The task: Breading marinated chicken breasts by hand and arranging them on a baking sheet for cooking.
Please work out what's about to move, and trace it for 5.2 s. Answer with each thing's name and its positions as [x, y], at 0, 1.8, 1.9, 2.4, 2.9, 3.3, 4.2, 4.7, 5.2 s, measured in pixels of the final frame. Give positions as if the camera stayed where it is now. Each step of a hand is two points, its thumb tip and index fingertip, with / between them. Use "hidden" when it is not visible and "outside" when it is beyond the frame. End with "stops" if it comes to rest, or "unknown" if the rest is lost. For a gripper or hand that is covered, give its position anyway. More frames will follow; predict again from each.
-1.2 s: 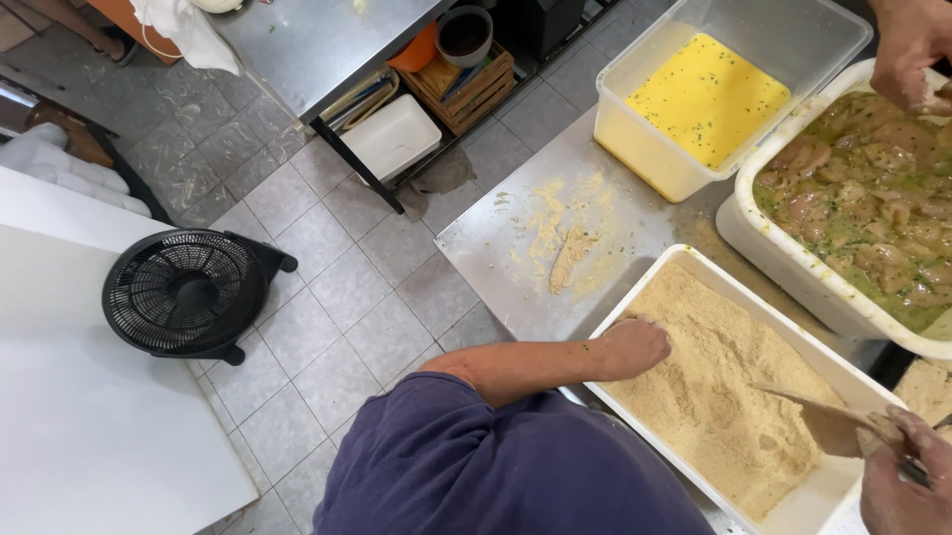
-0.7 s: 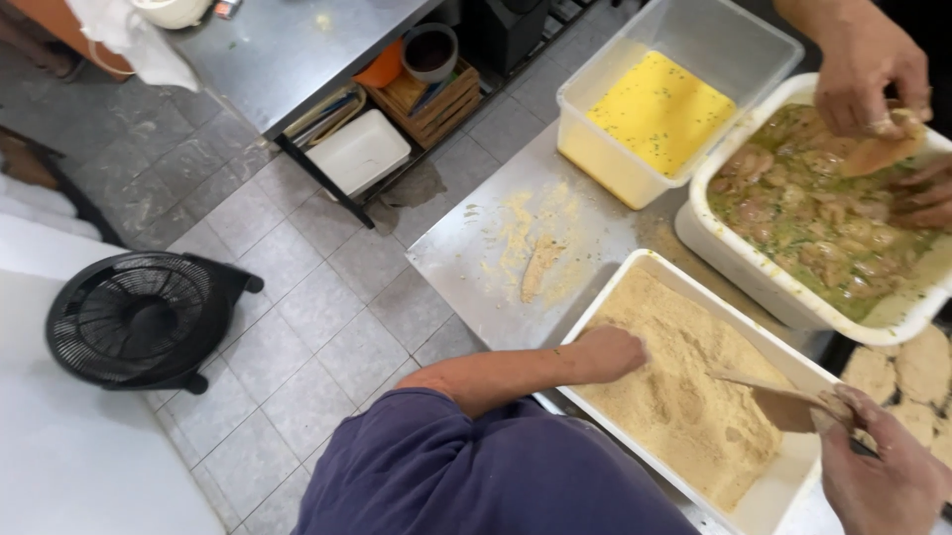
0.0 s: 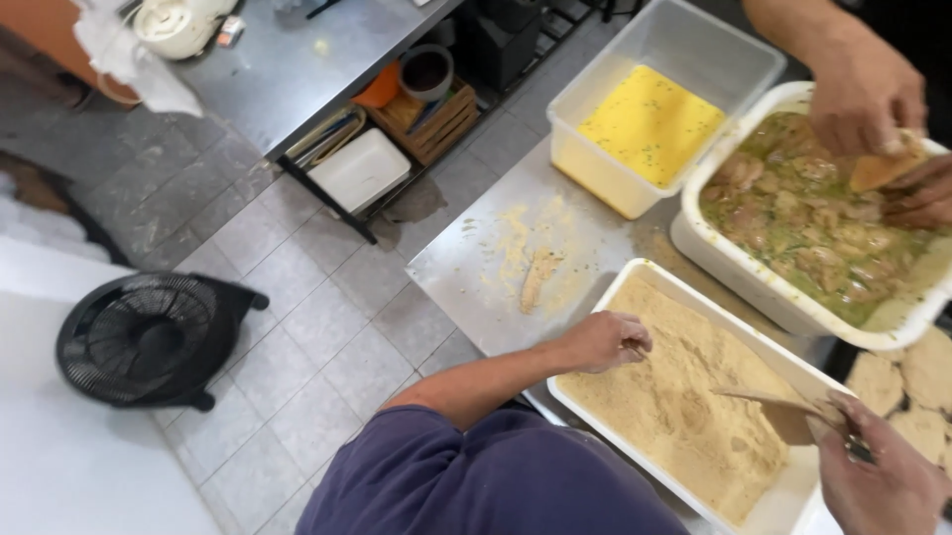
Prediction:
large breaded chicken cutlet: [785, 416] [667, 103] [667, 103] [667, 103] [667, 103] [667, 103] [667, 103] [667, 103] hidden
left hand: [641, 357]/[645, 350] [637, 364]/[641, 354] [633, 347]/[636, 342] [570, 264]/[587, 249] [618, 327]/[633, 316] [613, 318]/[614, 323] [612, 333]/[631, 321] [622, 347]/[636, 334] [606, 312]/[628, 290]
right hand: [824, 416]/[842, 393] [791, 284]/[799, 240] [754, 347]/[767, 307] [710, 410]/[739, 372] [665, 439]/[690, 405] [679, 371]/[681, 354] [714, 379]/[720, 356] [728, 432]/[730, 422] [719, 303]/[776, 269]

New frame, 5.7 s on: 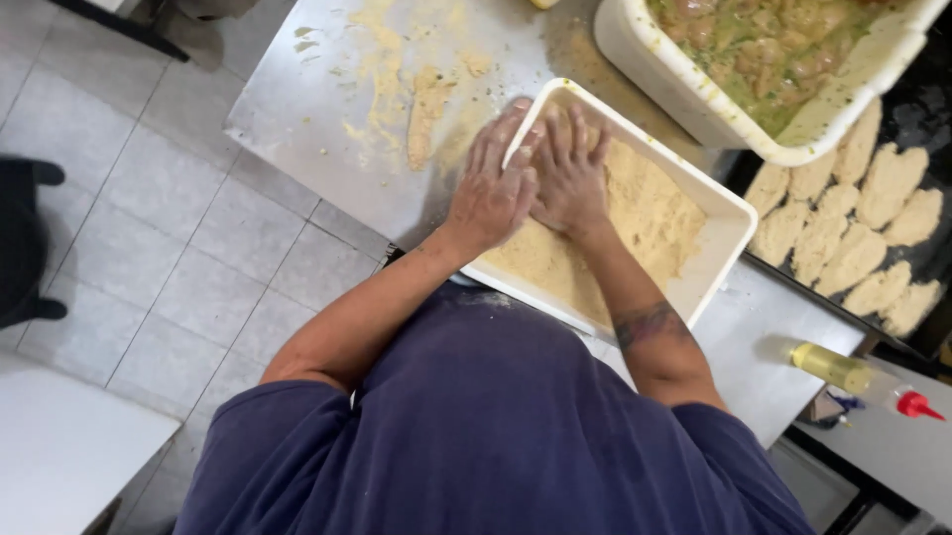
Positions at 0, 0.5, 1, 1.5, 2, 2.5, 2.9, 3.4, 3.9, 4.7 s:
small chicken breast piece: hidden hidden hidden hidden hidden hidden hidden [586, 236] [636, 226] [775, 251]
white tub of breadcrumbs: [613, 213] [613, 213] [613, 213] [613, 213] [613, 213] [613, 213] [613, 213] [613, 213] [613, 213] [570, 213]
left hand: [529, 169]/[538, 125] [544, 196]/[537, 137] [550, 195]/[547, 137] [556, 201]/[546, 138] [557, 208]/[555, 141] [560, 207]/[556, 143] [562, 210]/[561, 148] [554, 199]/[574, 174] [622, 234]/[625, 228] [500, 144]/[475, 145]
right hand: [513, 191]/[534, 120] [535, 151]/[581, 96] [522, 199]/[557, 129] [506, 195]/[539, 128] [517, 144]/[551, 92] [557, 199]/[547, 188] [531, 207]/[536, 157] [569, 207]/[580, 184] [643, 241]/[656, 218] [794, 265]/[806, 251]

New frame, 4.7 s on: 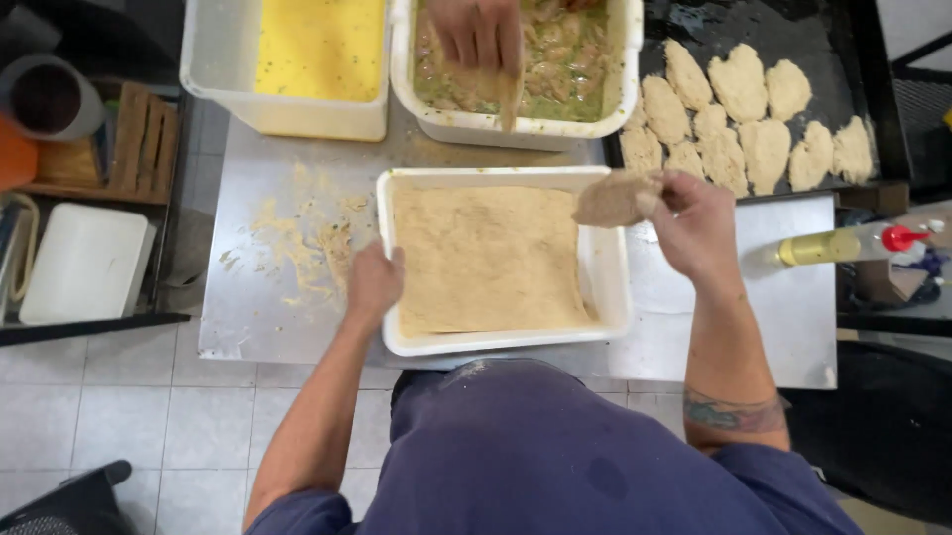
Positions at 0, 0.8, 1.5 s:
small chicken breast piece: [614, 201] [607, 51] hidden
left hand: [399, 246]/[387, 257] [411, 266]/[388, 243] [525, 321]/[494, 281]
right hand: [641, 200]/[641, 185] [618, 55]/[605, 44] [497, 315]/[509, 299]

